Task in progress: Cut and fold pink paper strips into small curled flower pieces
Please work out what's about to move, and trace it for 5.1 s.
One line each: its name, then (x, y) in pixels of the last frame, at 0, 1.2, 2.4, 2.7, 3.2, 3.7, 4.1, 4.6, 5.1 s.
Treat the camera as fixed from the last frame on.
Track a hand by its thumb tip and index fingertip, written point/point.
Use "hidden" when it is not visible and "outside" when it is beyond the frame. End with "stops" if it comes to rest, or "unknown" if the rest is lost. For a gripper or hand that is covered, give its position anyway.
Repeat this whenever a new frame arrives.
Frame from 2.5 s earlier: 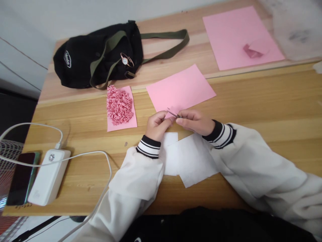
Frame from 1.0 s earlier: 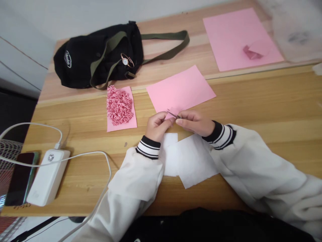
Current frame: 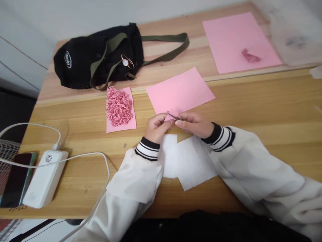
right hand: (174, 122)/(182, 128) (175, 123)/(174, 126) (174, 124)/(179, 128) stops

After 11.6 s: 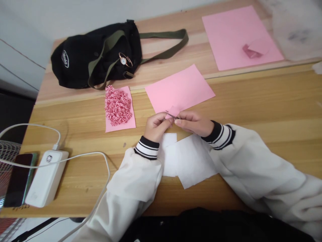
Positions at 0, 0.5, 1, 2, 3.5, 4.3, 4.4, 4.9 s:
right hand: (173, 120)/(174, 127) (173, 120)/(174, 127) (173, 120)/(176, 127) (174, 121)/(180, 128) stops

